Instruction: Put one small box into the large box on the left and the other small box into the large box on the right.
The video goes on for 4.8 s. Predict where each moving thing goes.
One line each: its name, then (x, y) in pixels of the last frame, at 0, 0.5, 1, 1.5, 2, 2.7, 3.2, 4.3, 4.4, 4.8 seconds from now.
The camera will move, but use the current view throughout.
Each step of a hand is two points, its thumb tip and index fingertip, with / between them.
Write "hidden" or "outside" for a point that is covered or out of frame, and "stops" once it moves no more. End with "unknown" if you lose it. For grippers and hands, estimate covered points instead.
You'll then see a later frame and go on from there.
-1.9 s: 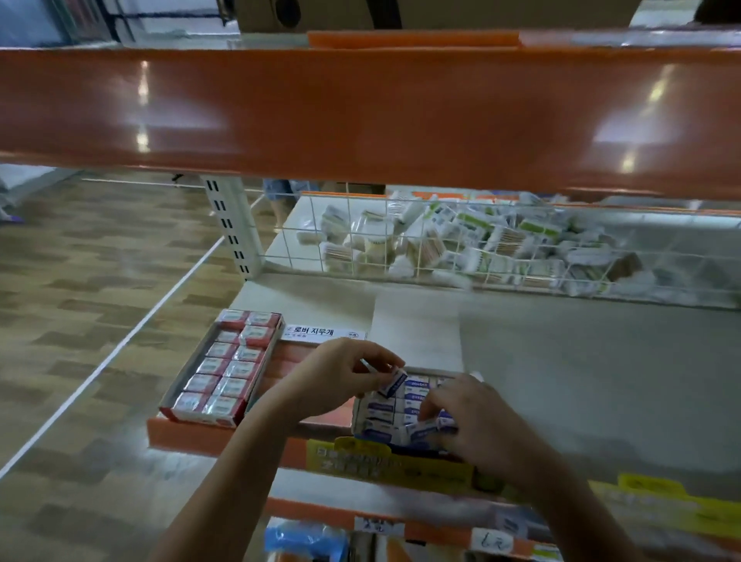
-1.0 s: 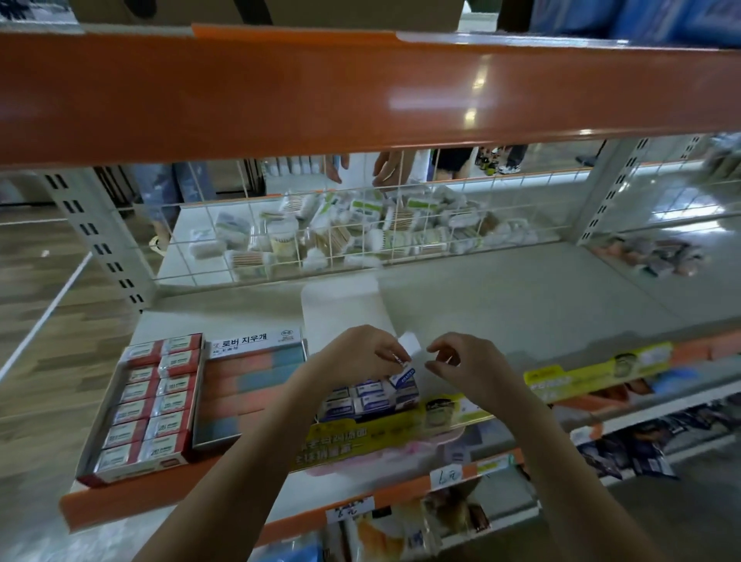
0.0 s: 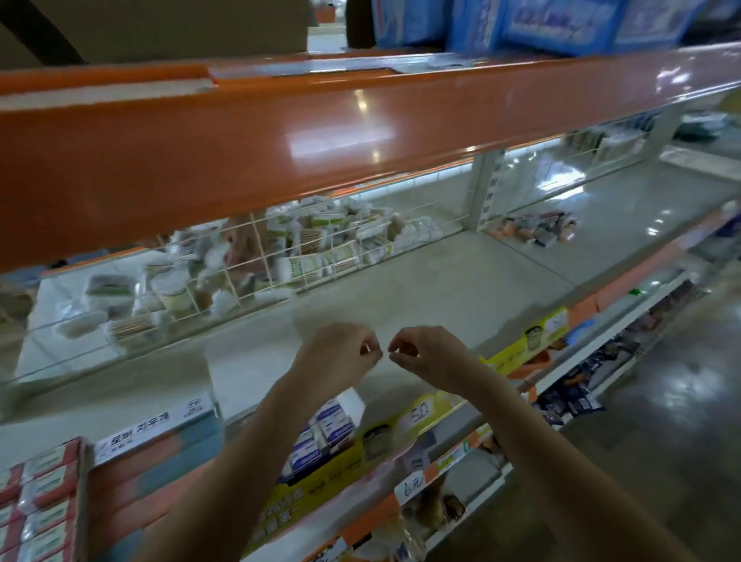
blue and white eraser: hidden hidden hidden hidden hidden (560, 249) (516, 325) (268, 414) (274, 423) hidden
salmon pink eraser: hidden hidden hidden hidden (564, 238) (570, 245) (531, 311) (303, 365) (298, 362) (265, 374)
left hand: (380, 345)/(380, 347) (532, 287)/(523, 276) (570, 251)/(566, 237) (535, 255)/(545, 242) (539, 239)/(541, 231) (556, 250)/(558, 244) (516, 327)/(510, 319) (267, 403)/(265, 389) (271, 413)/(273, 395) (261, 441)/(270, 428)
right hand: (390, 349)/(388, 344) (546, 286)/(539, 274) (597, 262)/(589, 249) (576, 234)/(563, 228) (570, 237)/(562, 229) (574, 254)/(568, 241) (537, 325)/(530, 304) (306, 381)/(293, 356) (303, 378)/(288, 352) (270, 389)/(253, 363)

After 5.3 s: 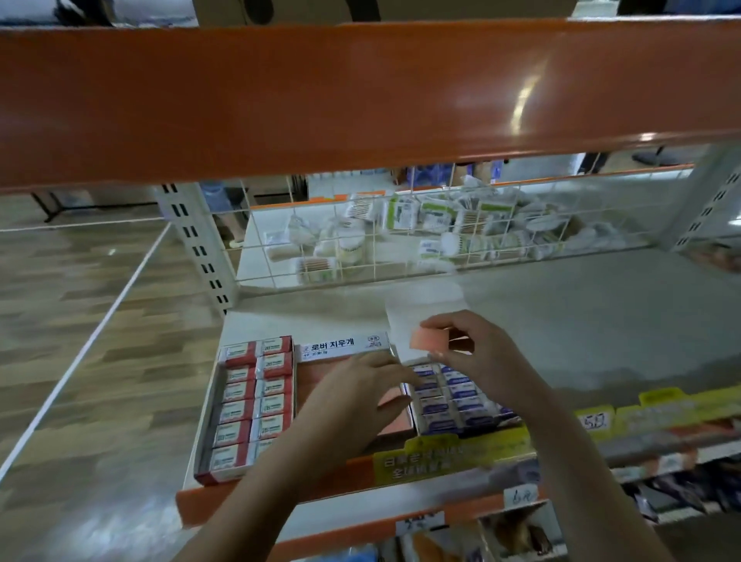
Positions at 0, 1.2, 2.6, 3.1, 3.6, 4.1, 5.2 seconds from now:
salmon pink eraser: (430, 340) (307, 370) hidden hidden hidden hidden hidden
blue and white eraser: hidden hidden hidden hidden hidden outside (707, 403)
left hand: (419, 386)/(434, 362) (342, 422)/(351, 421) outside outside outside outside (708, 412)/(702, 396)
right hand: (427, 352)/(422, 323) (302, 367)/(301, 345) outside outside outside outside (729, 383)/outside

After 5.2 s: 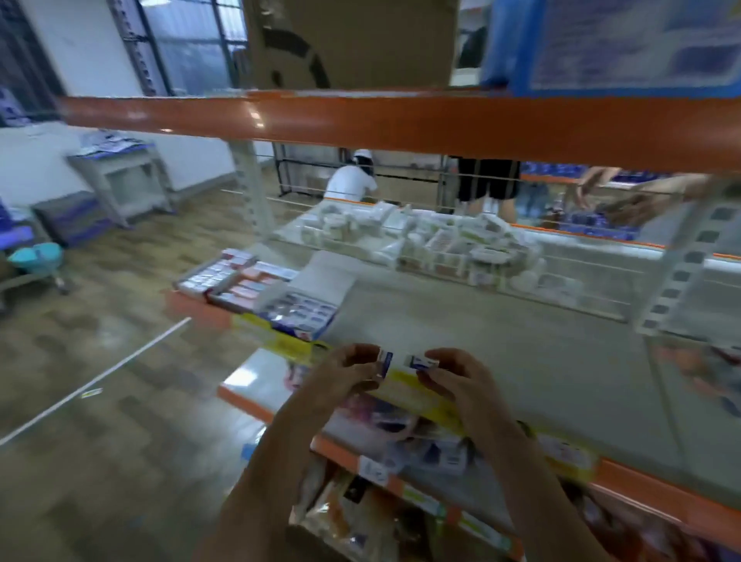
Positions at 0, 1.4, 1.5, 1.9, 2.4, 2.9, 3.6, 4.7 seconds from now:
blue and white eraser: (383, 364) (286, 281) (288, 281) (299, 287) hidden hidden hidden hidden
blue and white eraser: (423, 364) (287, 307) (286, 309) (294, 312) (315, 314) hidden hidden hidden
left hand: (380, 369)/(382, 357) (287, 276)/(296, 274) (289, 276)/(297, 275) (298, 284)/(306, 282) (315, 309)/(322, 306) (309, 314)/(315, 319) (421, 340)/(439, 334) (703, 385)/(728, 376)
right hand: (426, 372)/(424, 360) (288, 302)/(293, 301) (288, 304)/(292, 301) (296, 303)/(302, 304) (333, 305)/(343, 298) (336, 307)/(347, 300) (438, 345)/(460, 337) outside

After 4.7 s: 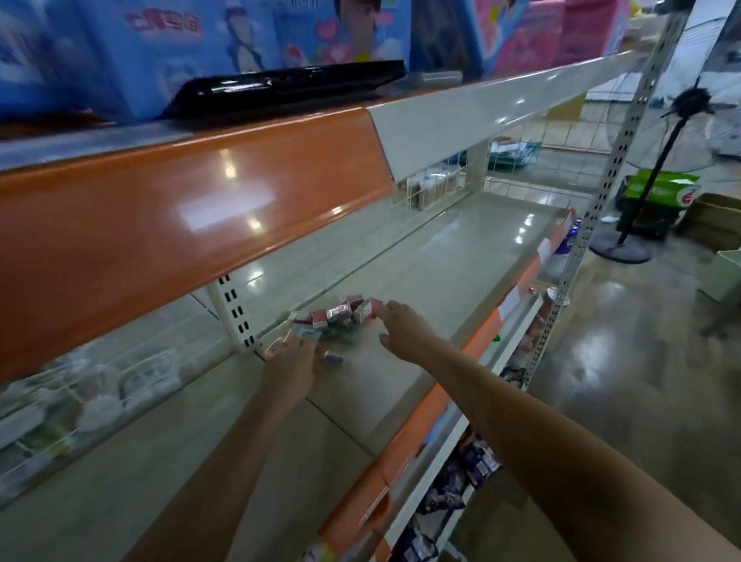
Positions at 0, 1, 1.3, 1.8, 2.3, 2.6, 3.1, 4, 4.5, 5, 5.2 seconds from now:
salmon pink eraser: hidden (329, 355) (342, 349) (354, 363) (313, 402) (208, 539) hidden hidden hidden hidden hidden
red and white eraser: hidden (373, 316) (385, 328) (393, 341) (354, 368) (260, 480) hidden hidden hidden hidden hidden
left hand: (314, 358)/(317, 337) (327, 359)/(313, 348) (335, 352)/(338, 344) (343, 371)/(346, 357) (303, 413)/(303, 398) (187, 556)/(187, 533) unknown
right hand: (382, 331)/(373, 308) (370, 318)/(366, 307) (379, 329)/(366, 321) (385, 344)/(369, 335) (357, 386)/(333, 368) (266, 497)/(240, 479) outside unknown

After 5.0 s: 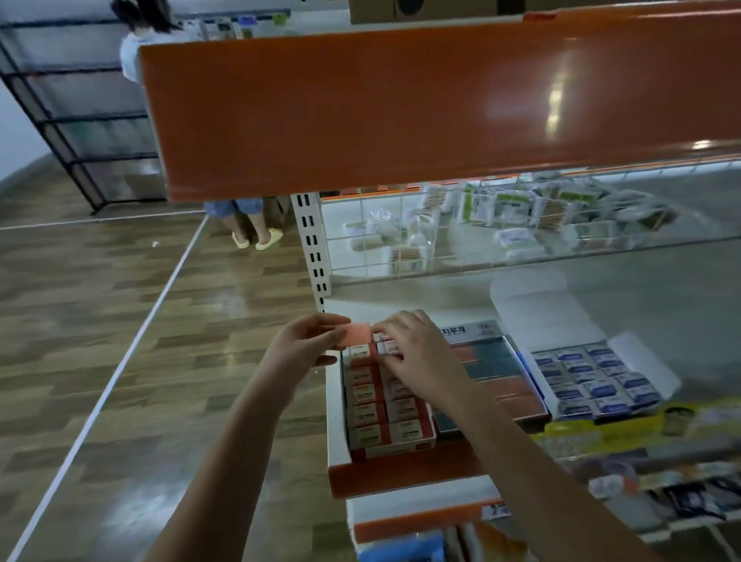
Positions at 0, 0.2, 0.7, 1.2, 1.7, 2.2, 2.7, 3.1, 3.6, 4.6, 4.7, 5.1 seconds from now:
salmon pink eraser: (354, 335) (406, 328) (467, 350) (466, 350) (464, 351) (471, 357) hidden hidden hidden hidden hidden hidden
left hand: (344, 330)/(350, 324) (397, 323)/(401, 315) (459, 334)/(458, 330) (465, 343)/(459, 330) (464, 351)/(455, 330) (523, 310)/(514, 293) outside outside outside outside outside outside
right hand: (372, 346)/(367, 320) (445, 327)/(438, 303) (519, 332)/(513, 312) (513, 335)/(505, 316) (507, 337)/(498, 326) (552, 316)/(543, 297) outside outside outside outside outside outside

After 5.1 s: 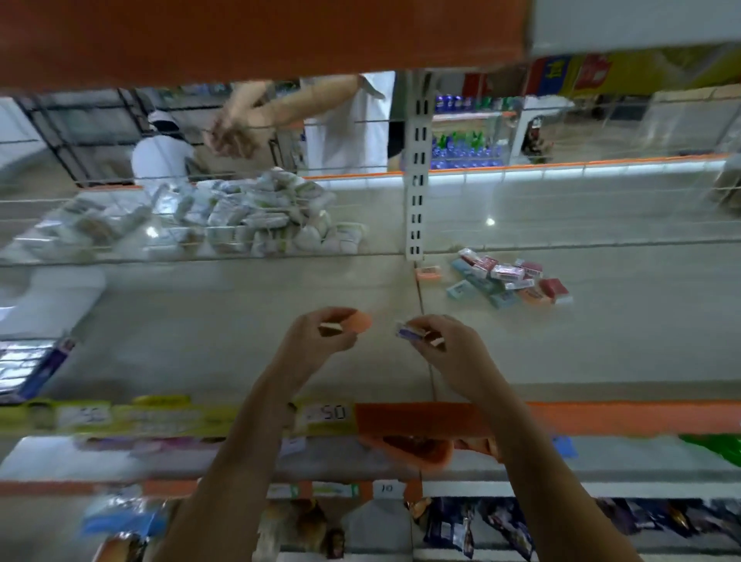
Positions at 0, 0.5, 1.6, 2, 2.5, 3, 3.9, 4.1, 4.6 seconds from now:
salmon pink eraser: (357, 323) (114, 406) outside outside outside outside outside outside outside
blue and white eraser: (411, 333) (203, 383) outside outside outside outside hidden hidden hidden
left hand: (355, 335)/(357, 309) (144, 413)/(145, 382) outside outside outside outside outside outside/(2, 312) outside
right hand: (410, 337)/(405, 321) (208, 387)/(196, 370) outside outside outside outside outside outside outside

